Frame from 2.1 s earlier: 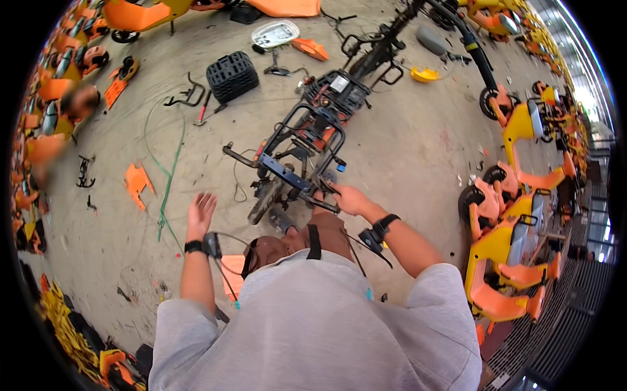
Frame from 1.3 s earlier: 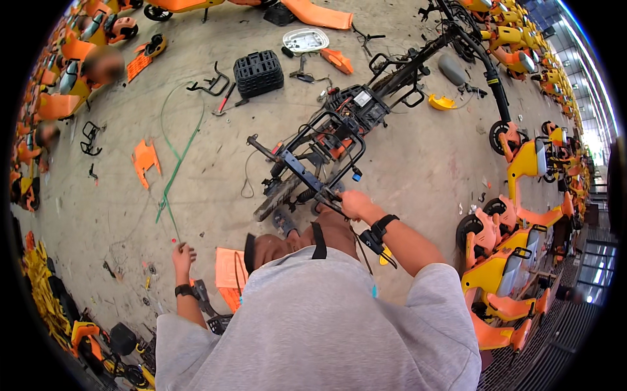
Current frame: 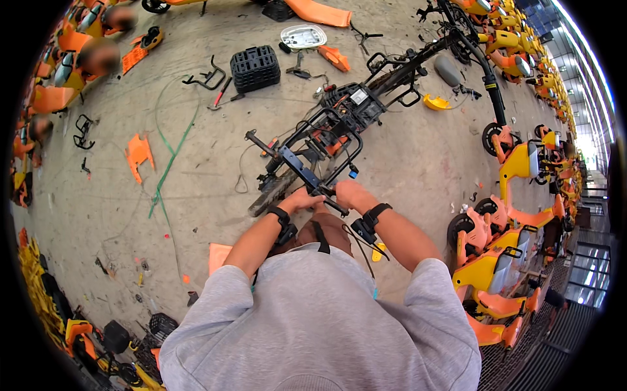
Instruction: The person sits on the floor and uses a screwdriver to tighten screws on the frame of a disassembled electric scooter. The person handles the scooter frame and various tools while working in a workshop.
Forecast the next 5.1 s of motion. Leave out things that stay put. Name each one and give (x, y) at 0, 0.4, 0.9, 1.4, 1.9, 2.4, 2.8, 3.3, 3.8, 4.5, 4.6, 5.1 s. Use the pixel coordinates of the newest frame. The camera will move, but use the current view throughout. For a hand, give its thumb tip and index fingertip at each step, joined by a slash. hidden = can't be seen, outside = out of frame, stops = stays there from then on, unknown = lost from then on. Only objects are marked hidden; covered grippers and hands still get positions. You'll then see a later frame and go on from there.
adjustable wrench: (333, 192) (337, 194) (339, 192) (342, 188) (349, 184) (350, 189) stops
left hand: (324, 198)/(315, 194) (334, 201)/(313, 211) (335, 200)/(319, 209) stops
right hand: (343, 197)/(339, 195) (338, 200)/(338, 196) (344, 196)/(338, 191) (344, 190)/(347, 187) (336, 187)/(346, 182) (334, 189)/(345, 187) (332, 191)/(343, 189) stops

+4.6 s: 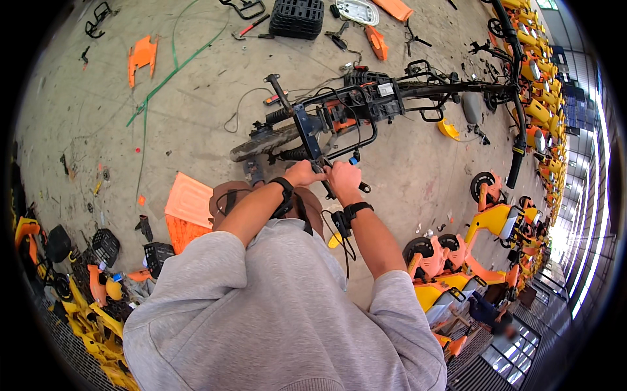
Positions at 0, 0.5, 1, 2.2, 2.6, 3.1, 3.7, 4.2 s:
adjustable wrench: (345, 177) (344, 175) (343, 175) (338, 171) (336, 169) (339, 188) (313, 168) (273, 156)
left hand: (327, 178)/(309, 176) (328, 177)/(306, 178) (328, 179)/(306, 177) (324, 179)/(310, 172) (317, 171)/(301, 173) (152, 212)/(156, 217) (131, 171)/(135, 174) (114, 177)/(113, 180)
right hand: (326, 167)/(336, 172) (325, 168)/(336, 172) (327, 172)/(335, 172) (323, 170)/(329, 172) (328, 163)/(332, 165) (335, 190)/(342, 184) (306, 161)/(303, 168) (268, 149)/(262, 159)

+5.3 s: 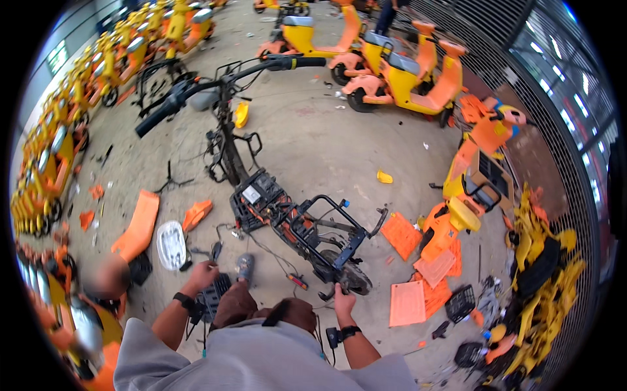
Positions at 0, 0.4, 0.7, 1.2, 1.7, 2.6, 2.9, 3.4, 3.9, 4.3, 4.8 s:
adjustable wrench: (342, 296) (340, 304) (340, 312) (339, 315) (312, 325) (275, 270) (280, 260) (286, 258) (284, 258) (284, 259) (282, 253)
left hand: (216, 270)/(215, 269) (255, 266)/(260, 270) (286, 287)/(290, 291) (280, 275)/(283, 278) (286, 273)/(289, 277) (273, 273)/(275, 274) (279, 260)/(278, 261) (282, 257)/(280, 256) (283, 263)/(281, 263) (283, 262)/(281, 262) (281, 257)/(280, 257)
right hand: (336, 284)/(338, 292) (341, 295)/(334, 300) (343, 306)/(345, 309) (346, 306)/(344, 312) (325, 320)/(317, 320) (290, 258)/(287, 256) (293, 262)/(291, 256) (233, 286)/(235, 284) (205, 283)/(211, 280) (207, 292)/(214, 290) (199, 283)/(206, 281)

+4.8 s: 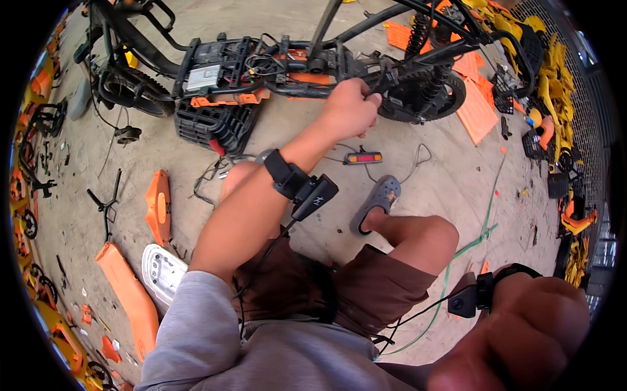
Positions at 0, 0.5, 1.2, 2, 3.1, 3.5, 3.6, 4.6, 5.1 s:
adjustable wrench: (373, 91) (382, 94) (386, 107) (385, 120) hidden hidden hidden hidden hidden
black oval mirror: hidden hidden hidden hidden (210, 281) (210, 281) (210, 281) (225, 273) (186, 266)
left hand: (381, 98)/(372, 105) (389, 98)/(380, 103) (390, 105)/(387, 93) (430, 65)/(424, 47) (190, 277)/(191, 276) (192, 265)/(191, 263) (196, 249)/(194, 246) (229, 277)/(224, 272) (184, 262)/(183, 256)
right hand: outside/(393, 385) (346, 351)/(351, 340) (406, 80)/(392, 81) (415, 92)/(407, 90) (357, 205)/(358, 206) (361, 218)/(363, 218) (363, 219)/(365, 218) (349, 217)/(352, 215) (343, 129)/(343, 119)

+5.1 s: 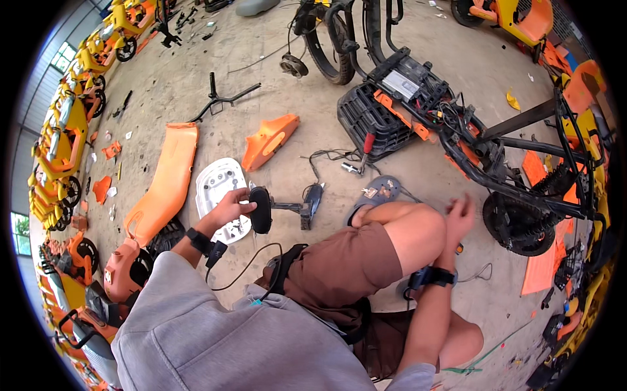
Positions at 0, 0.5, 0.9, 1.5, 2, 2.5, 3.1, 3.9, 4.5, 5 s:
black oval mirror: (260, 209) (190, 170) (199, 159) (242, 175) (272, 148) (242, 205) (230, 191) (217, 188) (233, 220) hidden
left hand: (256, 204)/(256, 199) (181, 158)/(196, 147) (184, 143)/(198, 141) (228, 195)/(230, 154) (254, 166)/(268, 125) (231, 220)/(228, 184) (224, 207)/(219, 178) (214, 198)/(211, 182) (227, 215)/(215, 211) (317, 208)/(303, 194)
right hand: (461, 202)/(464, 194) (527, 383)/(540, 361) (508, 372)/(523, 356) (507, 350)/(526, 337) (488, 348)/(514, 339) (499, 344)/(527, 334) (484, 312)/(520, 301) (480, 294)/(526, 279) (526, 270)/(571, 246) (498, 232)/(499, 223)

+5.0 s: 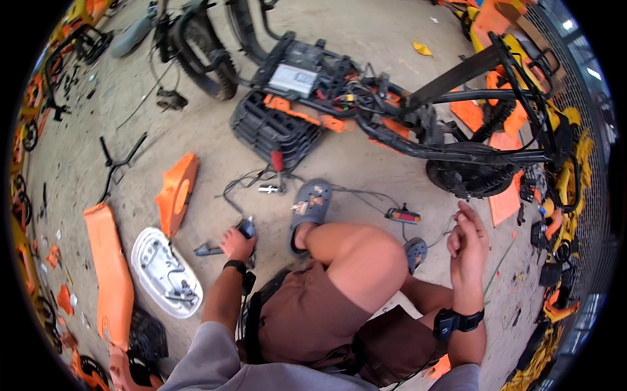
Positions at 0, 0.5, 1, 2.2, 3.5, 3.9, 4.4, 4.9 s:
black oval housing with metal tabs and cable: (244, 233) (333, 224) (409, 297) (244, 216) (458, 82) (450, 224) (393, 152) (460, 210)
red and black screwdriver: hidden hidden hidden hidden (501, 363) (537, 261) (523, 249) (510, 250)
left hand: (255, 239)/(234, 231) (251, 233)/(238, 231) (236, 224)/(235, 223) (176, 156)/(196, 151) (591, 194)/(556, 135) (484, 251)/(477, 220) (490, 168)/(478, 144) (469, 190)/(470, 198)
right hand: (463, 216)/(459, 203) (475, 217)/(468, 204) (514, 290)/(514, 276) (340, 319)/(345, 313) (503, 364)/(504, 355) (549, 259)/(542, 247) (540, 248)/(525, 233) (521, 256)/(504, 237)

